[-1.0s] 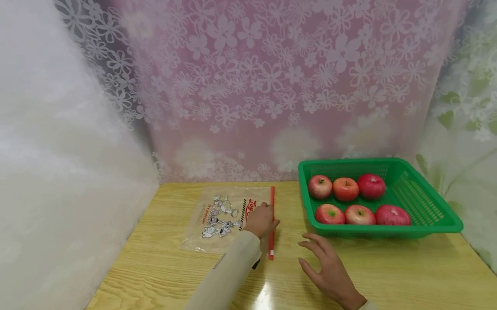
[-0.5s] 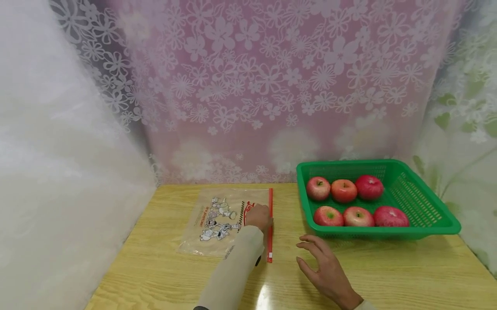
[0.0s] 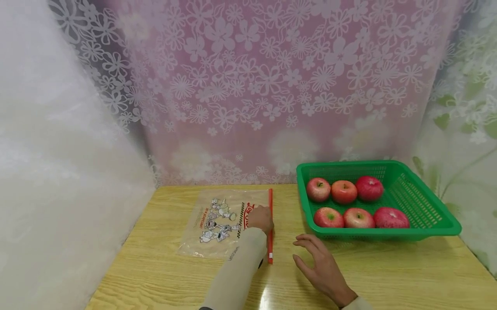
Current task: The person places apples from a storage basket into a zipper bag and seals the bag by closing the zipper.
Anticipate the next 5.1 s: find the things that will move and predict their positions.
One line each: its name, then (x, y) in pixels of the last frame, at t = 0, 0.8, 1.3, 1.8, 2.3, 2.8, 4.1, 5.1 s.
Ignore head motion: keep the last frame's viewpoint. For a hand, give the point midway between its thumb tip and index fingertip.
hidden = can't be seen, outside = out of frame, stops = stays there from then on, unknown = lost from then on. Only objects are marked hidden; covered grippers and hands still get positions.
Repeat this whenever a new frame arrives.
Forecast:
left hand: (273, 219) (266, 213) (261, 213) (264, 211) (265, 212) (259, 207) (243, 196) (253, 201)
right hand: (298, 250) (286, 236) (281, 223) (277, 215) (275, 218) stops

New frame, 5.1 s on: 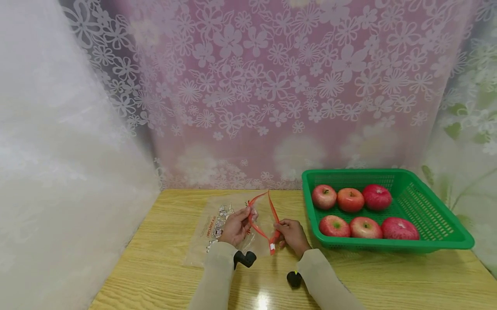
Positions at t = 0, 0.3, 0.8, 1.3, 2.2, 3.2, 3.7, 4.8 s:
right hand: (279, 225) (279, 223) (282, 218) (282, 212) (301, 196) (337, 193) (357, 194) (404, 196)

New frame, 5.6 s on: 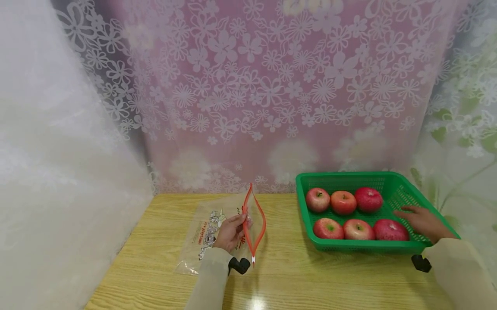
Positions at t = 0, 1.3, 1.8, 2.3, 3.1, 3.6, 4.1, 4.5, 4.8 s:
large pinkish-red apple: (391, 231) hidden hidden (388, 219) (380, 202) (368, 198) (353, 199) (342, 200) (333, 201)

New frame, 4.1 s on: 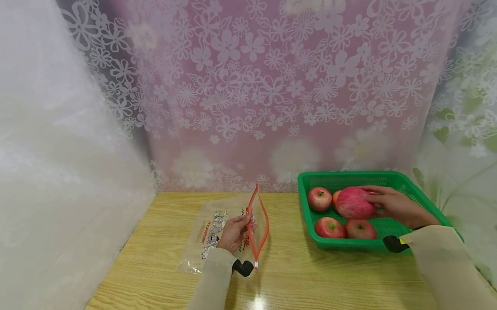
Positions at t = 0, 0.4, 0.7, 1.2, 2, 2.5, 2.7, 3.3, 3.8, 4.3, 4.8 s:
large pinkish-red apple: (355, 203) (344, 204) (334, 205) (323, 206) (299, 209) (282, 211) (276, 212) (265, 219) (269, 220) (271, 223) (272, 225)
right hand: (363, 192) (352, 193) (343, 192) (330, 194) (308, 195) (290, 198) (284, 200) (272, 206) (276, 208) (276, 212) (276, 215)

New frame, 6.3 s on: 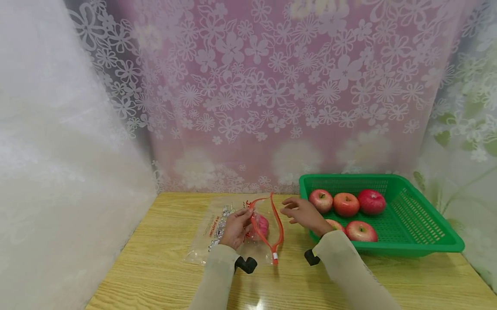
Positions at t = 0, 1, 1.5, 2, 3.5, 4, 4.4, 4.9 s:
right hand: (286, 206) (333, 197) (357, 204) (366, 213) (364, 225) stops

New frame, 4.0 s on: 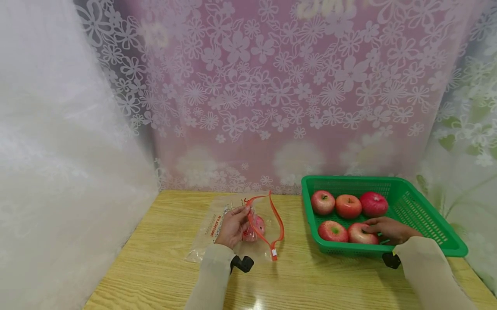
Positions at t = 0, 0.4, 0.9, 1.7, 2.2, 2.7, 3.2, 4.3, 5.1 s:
pale red-yellow apple: (363, 234) (363, 234) (363, 234) (363, 231) (364, 230) (364, 226) (363, 222) (351, 209) (333, 209)
right hand: (367, 226) (368, 226) (369, 225) (370, 222) (370, 220) (370, 216) (369, 211) (359, 198) (341, 196)

